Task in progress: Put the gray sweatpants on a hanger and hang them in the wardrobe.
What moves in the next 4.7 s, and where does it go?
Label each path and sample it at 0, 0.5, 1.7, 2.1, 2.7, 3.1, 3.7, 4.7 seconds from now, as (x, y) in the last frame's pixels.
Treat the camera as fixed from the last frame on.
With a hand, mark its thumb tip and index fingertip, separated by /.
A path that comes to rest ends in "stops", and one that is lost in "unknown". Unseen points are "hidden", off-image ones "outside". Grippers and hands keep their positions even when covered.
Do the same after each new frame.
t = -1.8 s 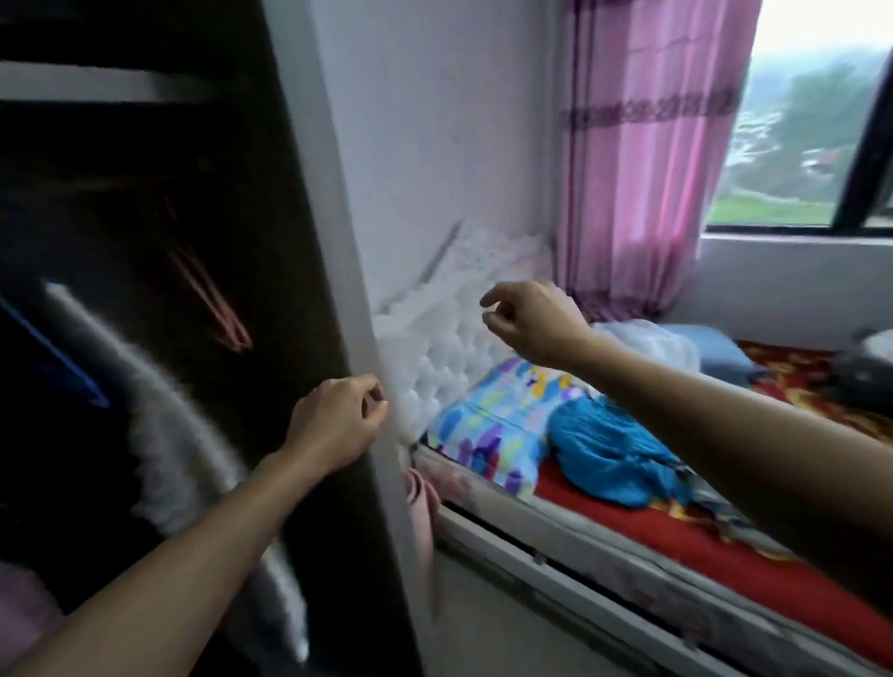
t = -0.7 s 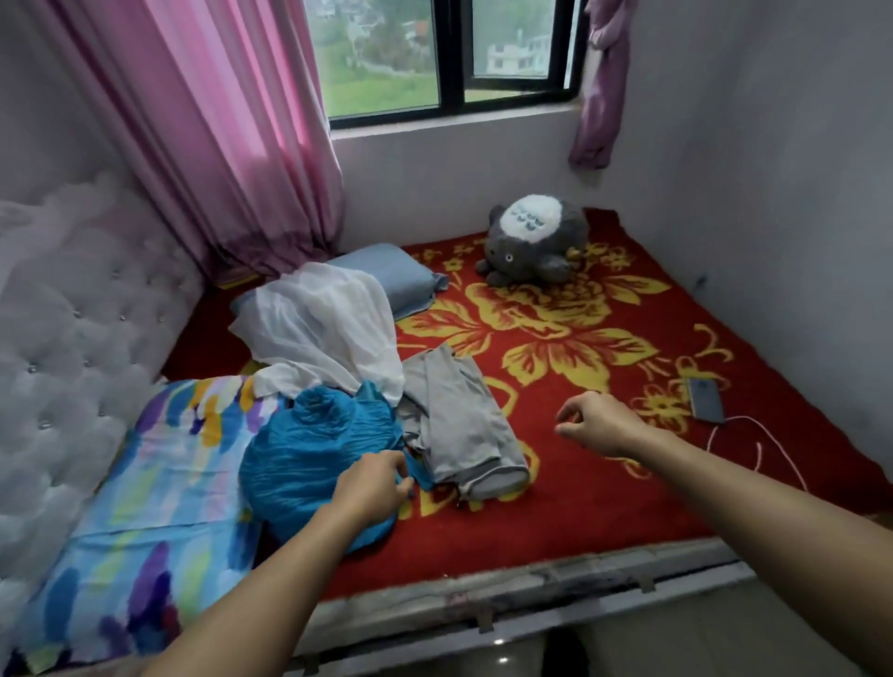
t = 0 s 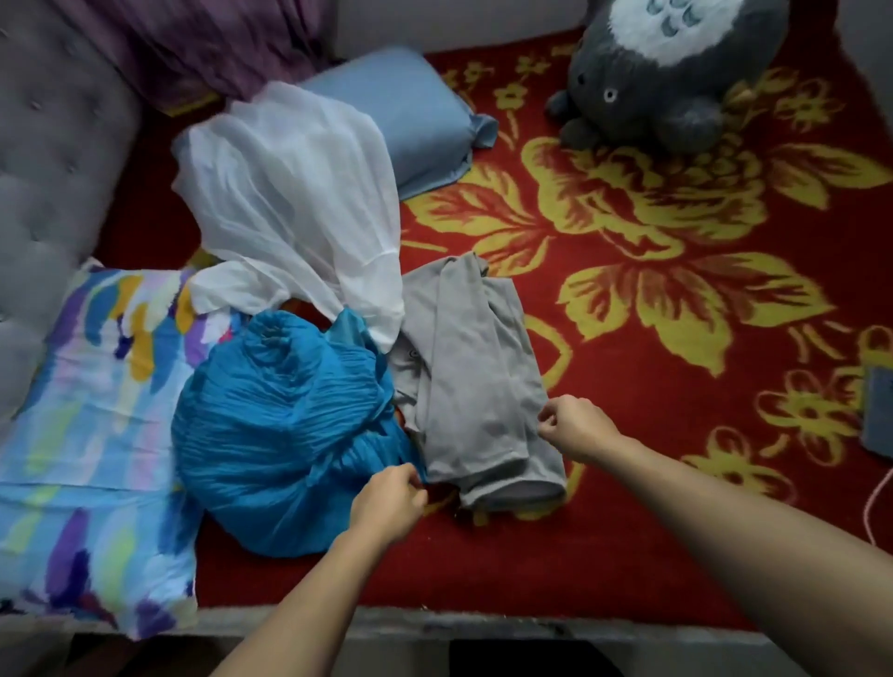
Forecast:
gray sweatpants: (472, 384) (487, 382) (559, 419) (536, 469) (488, 659) outside hidden outside
left hand: (425, 486)/(422, 484) (457, 466)/(432, 414) (486, 449)/(478, 456) (486, 485)/(492, 483) outside unknown
right hand: (543, 427)/(542, 430) (567, 405)/(563, 401) (561, 481)/(562, 472) (602, 471)/(601, 474) outside unknown

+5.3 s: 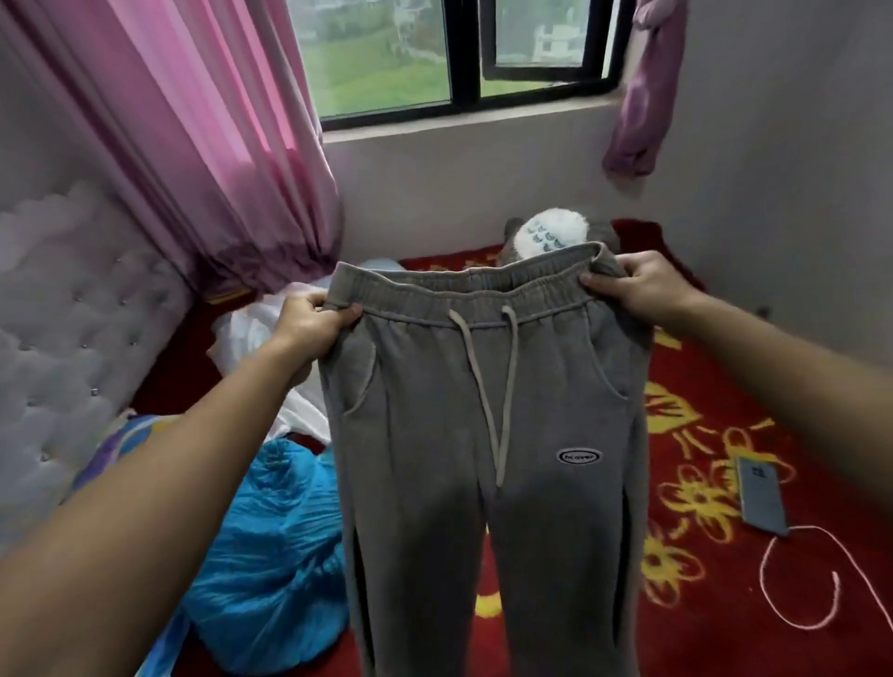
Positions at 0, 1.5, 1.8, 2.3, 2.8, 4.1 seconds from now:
gray sweatpants: (488, 461) (487, 556) (472, 560) (450, 558) (464, 547) hidden
left hand: (362, 310)/(361, 306) (425, 452)/(424, 461) (477, 513)/(470, 529) (395, 500)/(394, 512) outside/(385, 672) unknown
right hand: (579, 281)/(581, 287) (514, 435)/(515, 434) (538, 628)/(557, 591) (445, 654)/(444, 643) outside unknown

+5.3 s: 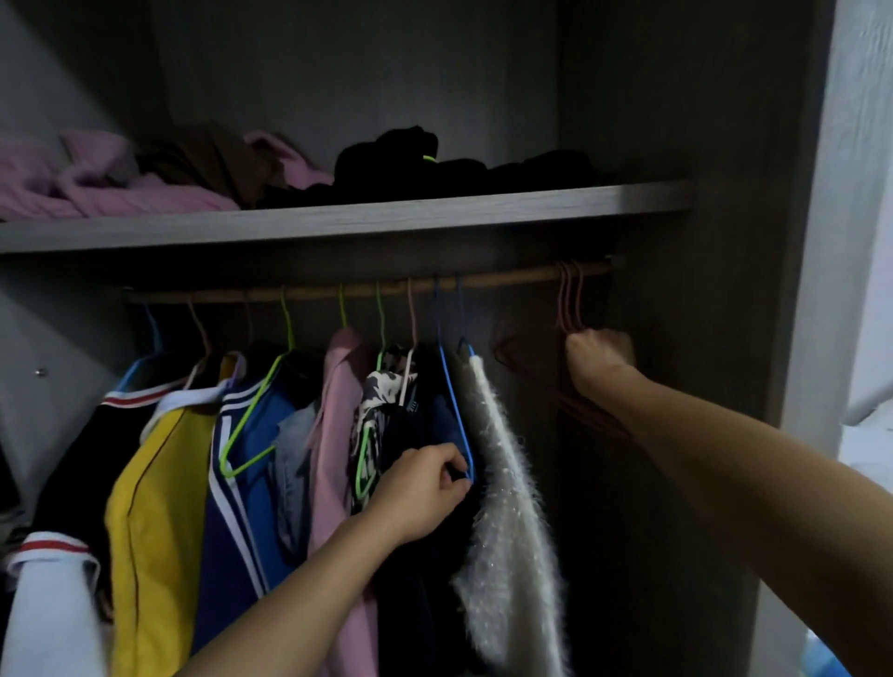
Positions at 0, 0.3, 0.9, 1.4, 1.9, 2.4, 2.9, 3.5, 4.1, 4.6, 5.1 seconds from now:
left hand: (470, 479)/(467, 471) (438, 493)/(435, 483) (491, 609)/(490, 608) outside unknown
right hand: (580, 359)/(580, 360) (590, 342)/(590, 348) (656, 475)/(672, 499) unknown

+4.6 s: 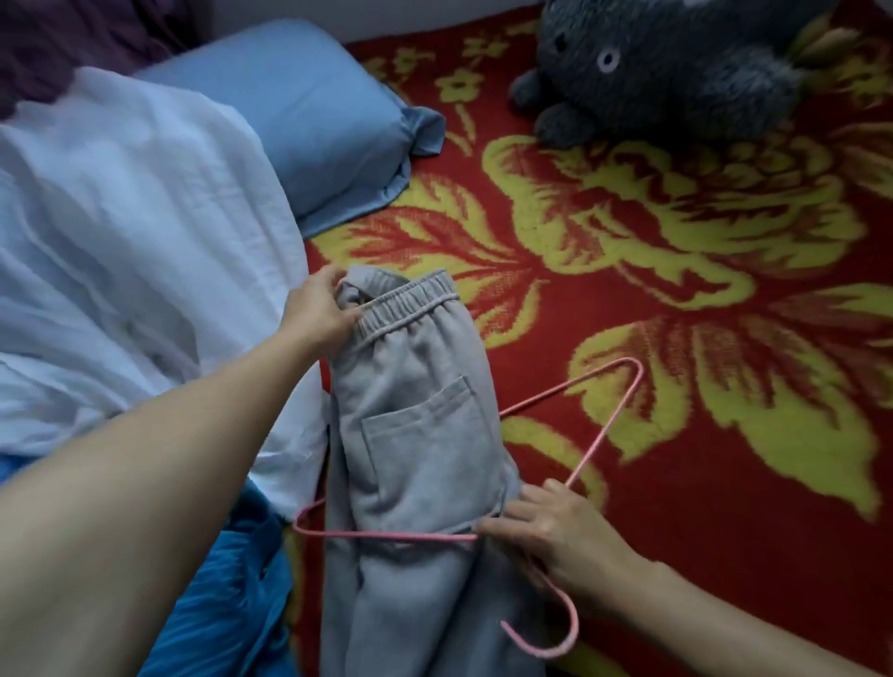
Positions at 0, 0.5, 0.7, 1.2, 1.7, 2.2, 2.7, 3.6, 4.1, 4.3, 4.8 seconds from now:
gray sweatpants: (419, 475) (426, 565) (426, 565) outside hidden hidden hidden hidden hidden hidden hidden
pink hanger: (502, 496) (487, 531) (491, 586) (444, 609) hidden hidden hidden hidden hidden hidden hidden
left hand: (361, 309)/(348, 274) (300, 557)/(298, 556) (308, 582)/(318, 589) (232, 624)/(231, 580) unknown
right hand: (500, 545)/(477, 538) (441, 574)/(428, 577) (423, 638)/(407, 631) (402, 656)/outside unknown

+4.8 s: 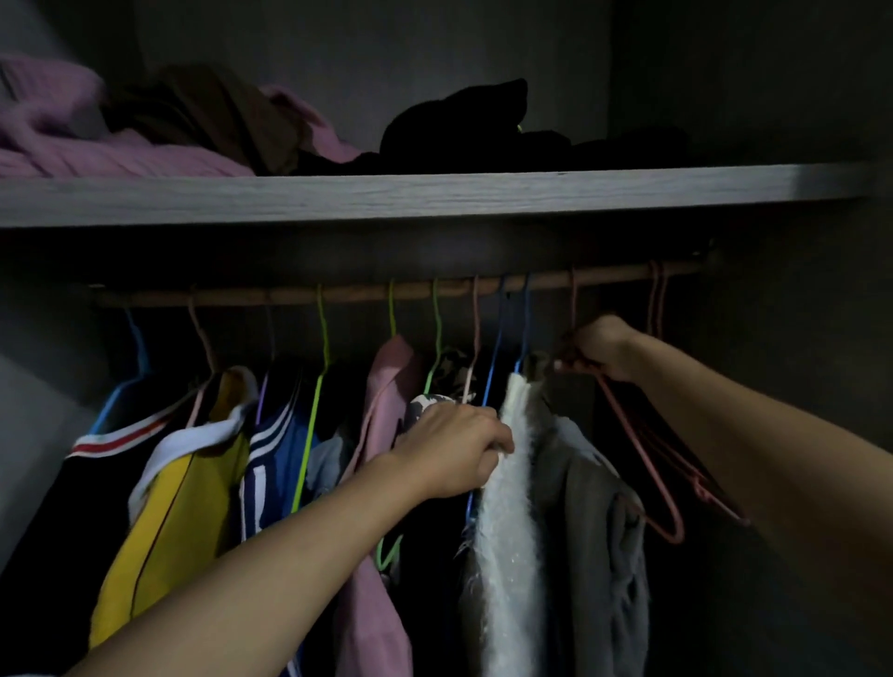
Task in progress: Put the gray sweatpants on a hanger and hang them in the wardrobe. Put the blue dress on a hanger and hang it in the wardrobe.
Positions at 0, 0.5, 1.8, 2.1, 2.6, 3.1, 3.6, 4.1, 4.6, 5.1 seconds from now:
gray sweatpants: (593, 551) (636, 547) (636, 547) hidden hidden hidden hidden hidden hidden hidden
left hand: (495, 443)/(519, 440) (577, 394)/(580, 371) outside unknown
right hand: (574, 345)/(562, 348) (677, 397)/(691, 381) unknown

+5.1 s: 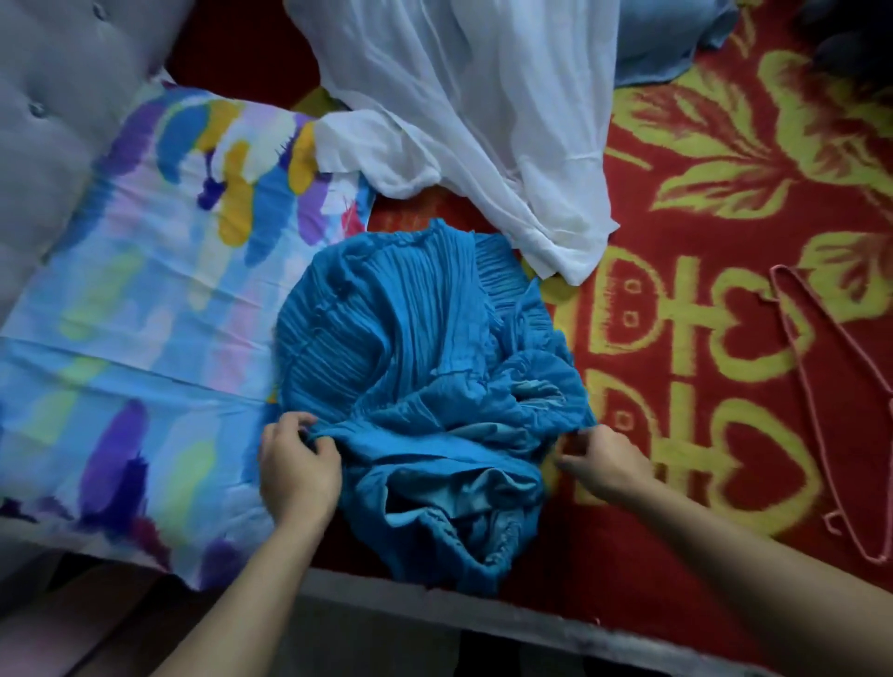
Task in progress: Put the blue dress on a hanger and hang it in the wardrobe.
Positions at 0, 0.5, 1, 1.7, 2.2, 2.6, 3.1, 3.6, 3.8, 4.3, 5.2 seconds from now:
pink hanger with small hooks: (844, 405) (844, 405) (844, 405) (844, 405) (844, 405) (844, 405) (844, 405) (844, 405) (844, 405) (844, 405) (715, 282)
blue dress: (426, 398) (422, 413) outside hidden hidden hidden hidden outside (843, 502) (656, 442) (680, 400)
left hand: (317, 441)/(316, 424) (334, 552)/(338, 519) unknown
right hand: (561, 456)/(573, 461) (539, 420)/(539, 437) outside/(611, 593) unknown

